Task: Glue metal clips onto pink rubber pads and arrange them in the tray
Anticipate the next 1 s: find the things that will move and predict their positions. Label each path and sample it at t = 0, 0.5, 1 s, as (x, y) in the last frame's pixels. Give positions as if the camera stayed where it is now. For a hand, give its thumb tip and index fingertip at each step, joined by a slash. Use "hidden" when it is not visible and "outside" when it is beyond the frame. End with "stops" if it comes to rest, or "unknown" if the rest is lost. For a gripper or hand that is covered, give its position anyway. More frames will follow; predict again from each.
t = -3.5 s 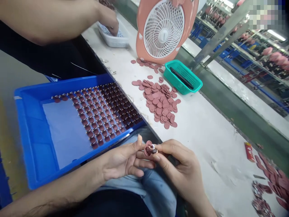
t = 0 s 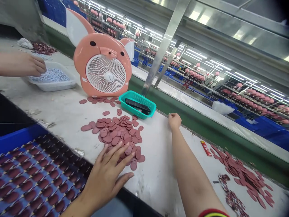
small metal clip: (171, 116) (169, 171) (170, 175)
clear glue bottle with needle tip: (197, 181) (197, 181) (196, 173)
pink oval rubber pad: (134, 165) (126, 174) (126, 177)
left hand: (129, 170)/(134, 155) (122, 186)/(130, 177) (128, 177)/(130, 175)
right hand: (166, 114)/(169, 114) (174, 180)/(173, 174) (198, 180)/(197, 177)

